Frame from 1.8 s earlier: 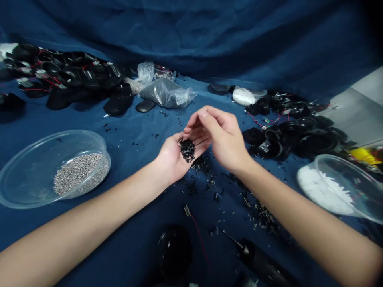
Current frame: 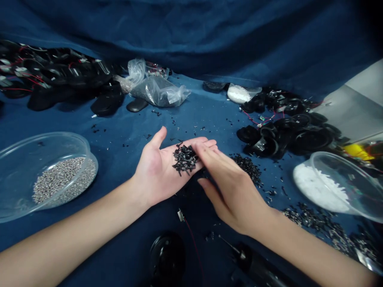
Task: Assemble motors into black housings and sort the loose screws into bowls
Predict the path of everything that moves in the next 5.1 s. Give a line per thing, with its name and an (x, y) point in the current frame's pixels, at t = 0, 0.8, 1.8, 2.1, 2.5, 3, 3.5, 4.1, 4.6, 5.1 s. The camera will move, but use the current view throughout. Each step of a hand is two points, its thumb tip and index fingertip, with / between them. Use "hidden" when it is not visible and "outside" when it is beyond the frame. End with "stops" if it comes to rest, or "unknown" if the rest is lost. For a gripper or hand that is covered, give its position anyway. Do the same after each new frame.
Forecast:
handful of black screws: (185, 159) (189, 163) (189, 167) (190, 167) (181, 175) (163, 218) (157, 250) (160, 252) (153, 283) (157, 260)
left hand: (168, 129)/(201, 140) (171, 130)/(208, 140) (176, 134)/(215, 145) (173, 129)/(214, 144) (159, 128)/(213, 148) (127, 150)/(196, 158) (119, 159)/(202, 175) (128, 167)/(206, 186) (120, 176)/(200, 203) (122, 171)/(192, 175)
right hand: (205, 180)/(194, 150) (212, 175)/(197, 155) (204, 154)/(201, 159) (211, 141)/(212, 146) (218, 135)/(219, 147) (222, 269)/(182, 216) (216, 237)/(187, 217) (236, 254)/(199, 235) (233, 259)/(198, 251) (208, 243)/(182, 238)

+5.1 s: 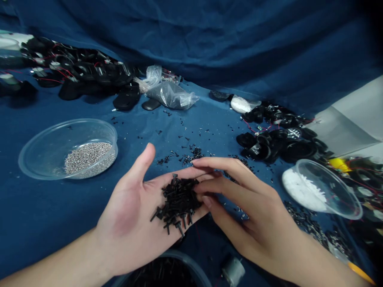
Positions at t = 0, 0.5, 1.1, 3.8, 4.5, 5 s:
handful of black screws: (178, 203) (180, 199) (175, 204) (164, 210) outside outside
left hand: (155, 146)/(205, 152) (162, 149)/(209, 160) (154, 148)/(207, 164) (150, 156)/(197, 171) (142, 202)/(211, 231) (136, 265)/(187, 259)
right hand: (212, 198)/(195, 193) (202, 187)/(198, 194) (227, 169)/(217, 164) (271, 212)/(264, 213) outside outside

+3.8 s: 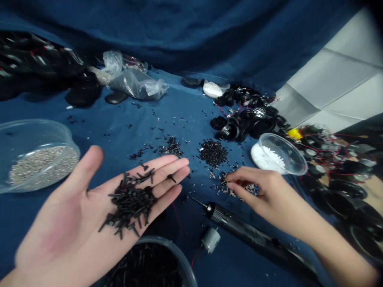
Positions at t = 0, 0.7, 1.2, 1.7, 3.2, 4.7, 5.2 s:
handful of black screws: (131, 203) outside outside hidden hidden hidden hidden
small bunch of black screws: hidden hidden hidden hidden hidden (149, 171) (129, 194)
left hand: (107, 152)/(165, 160) (94, 200)/(175, 213) (94, 262)/(152, 243) (121, 224)/(144, 201) (157, 151)/(151, 173) (168, 156)/(153, 173) (133, 149)/(171, 186)
right hand: (237, 185)/(232, 187) outside outside (194, 179)/(184, 173) (159, 155)/(153, 161) (155, 171)/(152, 176) (181, 199)/(179, 206)

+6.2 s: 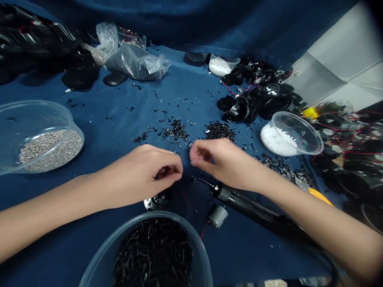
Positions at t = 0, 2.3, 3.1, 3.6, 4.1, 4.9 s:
left hand: (180, 171)/(179, 179) (156, 177)/(145, 185) (154, 146)/(151, 149) unknown
right hand: (197, 161)/(198, 165) (221, 200)/(210, 205) (186, 263)/(183, 280) (217, 207)/(209, 212) (189, 225)/(171, 231) (172, 152)/(172, 155)

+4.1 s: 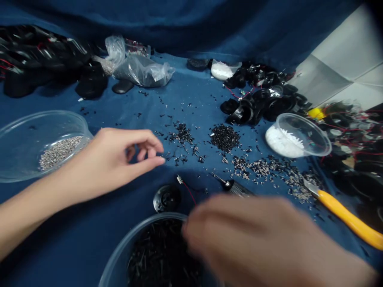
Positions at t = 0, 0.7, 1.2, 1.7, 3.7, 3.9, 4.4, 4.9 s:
left hand: (168, 170)/(160, 167) (163, 156)/(165, 159) unknown
right hand: (200, 226)/(183, 231) (179, 156)/(179, 159) (189, 164)/(190, 169) (190, 158)/(189, 159) (196, 201)/(198, 212) (184, 236)/(185, 240) (182, 137)/(179, 133) (189, 121)/(185, 122)

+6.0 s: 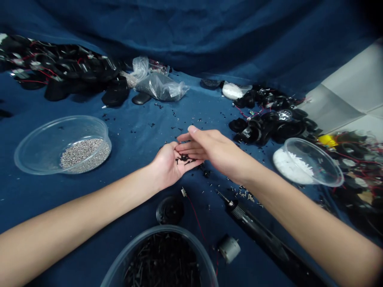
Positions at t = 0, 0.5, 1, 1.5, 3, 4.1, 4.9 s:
right hand: (185, 126)/(176, 144) (212, 162)/(208, 163) (211, 178)/(210, 172) (215, 173)/(215, 175) (214, 170)/(213, 173) (219, 170)/(218, 170) (208, 163)/(205, 166)

